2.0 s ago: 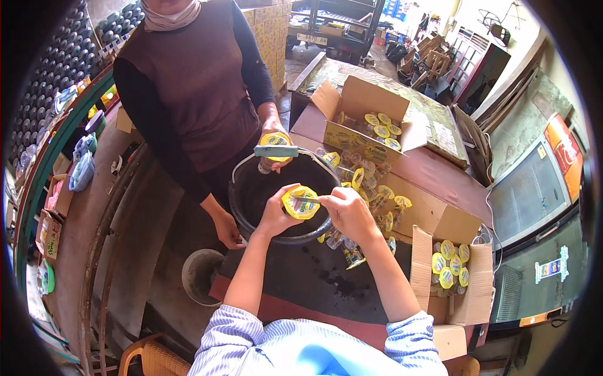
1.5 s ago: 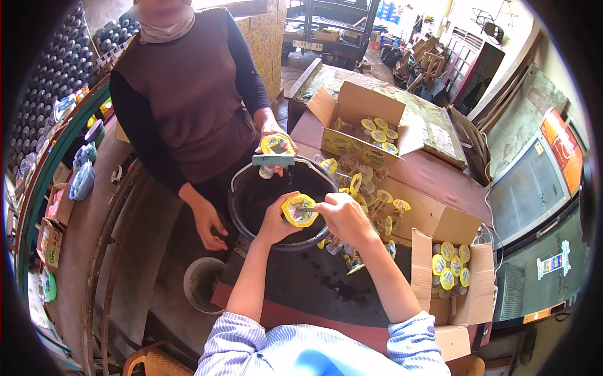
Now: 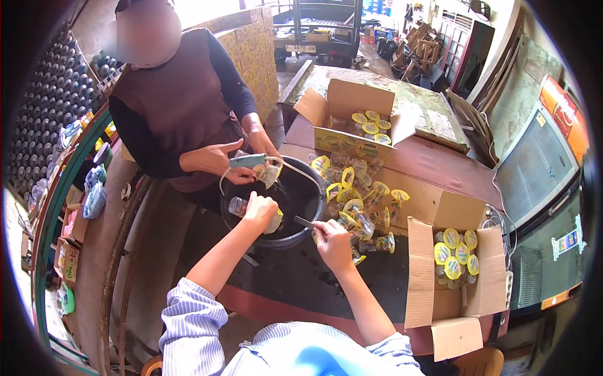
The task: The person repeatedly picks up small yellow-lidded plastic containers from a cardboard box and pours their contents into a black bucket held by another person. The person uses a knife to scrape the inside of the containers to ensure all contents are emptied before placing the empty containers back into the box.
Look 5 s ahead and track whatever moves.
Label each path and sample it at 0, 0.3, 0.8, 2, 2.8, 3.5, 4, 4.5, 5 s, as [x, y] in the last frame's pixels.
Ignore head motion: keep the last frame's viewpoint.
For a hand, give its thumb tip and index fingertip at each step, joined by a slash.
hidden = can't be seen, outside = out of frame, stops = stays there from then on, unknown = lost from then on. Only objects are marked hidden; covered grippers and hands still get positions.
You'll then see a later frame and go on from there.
flat metal knife blade: [305, 223] [299, 221] [313, 230] [360, 269] [360, 269] [358, 269] [362, 273] stops
yellow-lidded clear plastic cup: [257, 212] [259, 206] [262, 216] [271, 206] [262, 208] [276, 201] [269, 215] [270, 207] [264, 216]
left hand: [263, 226]/[269, 213] [269, 213]/[268, 211] [267, 223]/[275, 208] [266, 208]/[270, 194] [264, 207]/[269, 190] [273, 207]/[284, 191] [272, 216]/[264, 205] [265, 216]/[265, 204] [262, 220]/[259, 211]
right hand: [317, 230]/[317, 225] [310, 229]/[309, 225] [328, 238]/[332, 226] [372, 280]/[374, 272] [372, 282]/[375, 273] [370, 280]/[373, 272] [374, 284]/[377, 275] stops

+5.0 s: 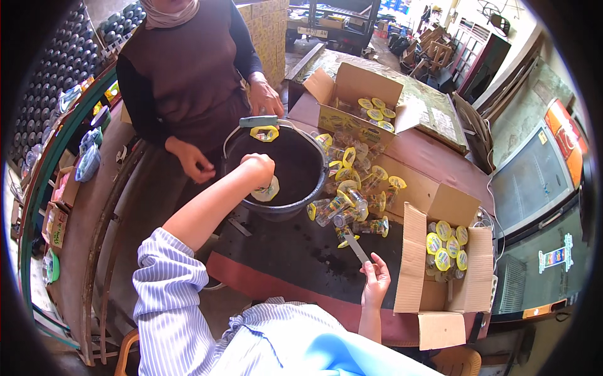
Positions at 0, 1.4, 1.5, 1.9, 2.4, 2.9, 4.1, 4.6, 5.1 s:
flat metal knife blade: [357, 250] [356, 286] [355, 288] [358, 284] [413, 296] [452, 299] [454, 312] [463, 333] [457, 337]
yellow-lidded clear plastic cup: [264, 183] [280, 175] [282, 181] [275, 164] [277, 182] [359, 215] [365, 203] stops
left hand: [261, 186]/[259, 178] [273, 176]/[270, 169] [276, 183]/[275, 179] [271, 184]/[261, 163] [274, 197]/[262, 181] [351, 226]/[342, 209] [430, 272]/[446, 252] [446, 272]/[454, 271] [443, 273]/[445, 271]
right hand: [367, 263]/[372, 254] [364, 300]/[370, 292] [363, 302]/[369, 294] [366, 299]/[372, 291] [419, 308]/[424, 300] [452, 313]/[455, 306] [451, 324]/[454, 317] [458, 345]/[465, 338] [453, 349]/[459, 342]

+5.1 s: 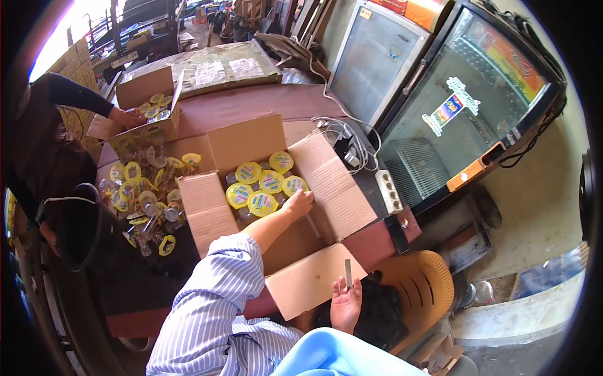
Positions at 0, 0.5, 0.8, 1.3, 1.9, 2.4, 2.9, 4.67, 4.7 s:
flat metal knife blade: [349, 274] [350, 275] [343, 272] [333, 257] [257, 255] [140, 251] [82, 231] [61, 235] [62, 235]
yellow-lidded clear plastic cup: hidden [297, 221] [293, 214] [275, 249] [225, 280] [76, 264] [74, 235] stops
left hand: [301, 209]/[303, 205] [302, 236]/[310, 232] [288, 228]/[299, 215] [263, 254]/[258, 242] [234, 300]/[226, 272] [88, 265]/[80, 255] [82, 234]/[73, 228] [82, 242]/[74, 230] [82, 242]/[74, 231]
right hand: [354, 290]/[356, 278] [356, 291]/[360, 281] [349, 287]/[353, 277] [335, 271]/[336, 257] [264, 279]/[259, 262] [156, 265]/[152, 254] [92, 233]/[89, 225] [72, 235]/[64, 233] [72, 236]/[65, 233]

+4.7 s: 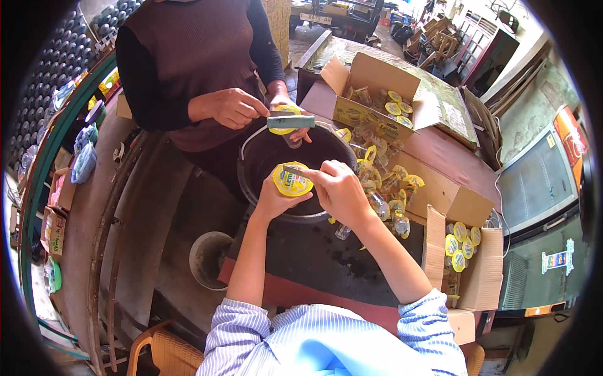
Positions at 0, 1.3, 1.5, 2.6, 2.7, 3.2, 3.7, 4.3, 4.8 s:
flat metal knife blade: [297, 171] [313, 180] [317, 170] [299, 162] [300, 166] [294, 171] [293, 173] [294, 179] [296, 180]
left hand: [312, 195]/[301, 171] [311, 195]/[297, 169] [304, 192]/[293, 165] [313, 193]/[282, 172] stops
right hand: [319, 186]/[310, 174] [335, 183]/[329, 178] [337, 175]/[333, 166] [319, 169]/[314, 161] [320, 174]/[314, 165] [311, 183]/[310, 175] [311, 187]/[307, 175] [312, 194]/[307, 181] [315, 195]/[310, 184]

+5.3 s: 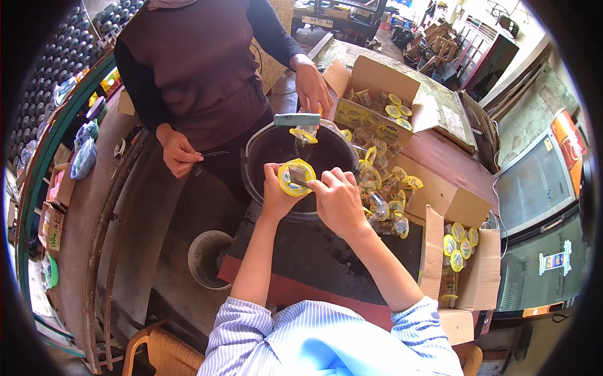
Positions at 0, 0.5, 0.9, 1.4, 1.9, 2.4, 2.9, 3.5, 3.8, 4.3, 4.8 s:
flat metal knife blade: [301, 182] [322, 184] [397, 219] [413, 283] [411, 290] [436, 287] [440, 286] [440, 279] stops
yellow-lidded clear plastic cup: [296, 178] [297, 178] [299, 175] [285, 171] [282, 164] [284, 164] [292, 166] [294, 156] [288, 162] [288, 169] [298, 178]
left hand: [314, 186]/[284, 168] [314, 187]/[285, 169] [310, 184]/[288, 164] [297, 183]/[297, 157] [290, 179]/[308, 157] [289, 177]/[305, 166] [300, 178]/[311, 172] [290, 175]/[305, 161] [297, 185]/[288, 159] [284, 185]/[278, 172] [310, 182]/[290, 183]
right hand: [320, 195]/[315, 186] [339, 190]/[335, 184] [415, 233]/[413, 226] [423, 295]/[423, 289] [421, 301]/[422, 294] [439, 300]/[440, 293] [441, 298]/[442, 291] [439, 294]/[440, 287] stops

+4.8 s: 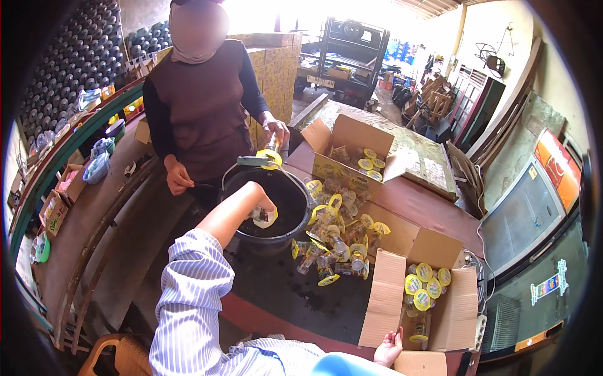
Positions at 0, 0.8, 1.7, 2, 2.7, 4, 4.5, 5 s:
yellow-lidded clear plastic cup: [261, 211] [257, 216] [254, 214] [259, 202] [247, 204] [254, 220] [254, 219] [248, 219]
left hand: [269, 215]/[255, 216] [268, 213]/[255, 219] [267, 214]/[252, 220] [259, 214]/[257, 198] [253, 205]/[253, 204] [248, 230]/[249, 213] [250, 228]/[241, 218] [242, 231]/[238, 216]

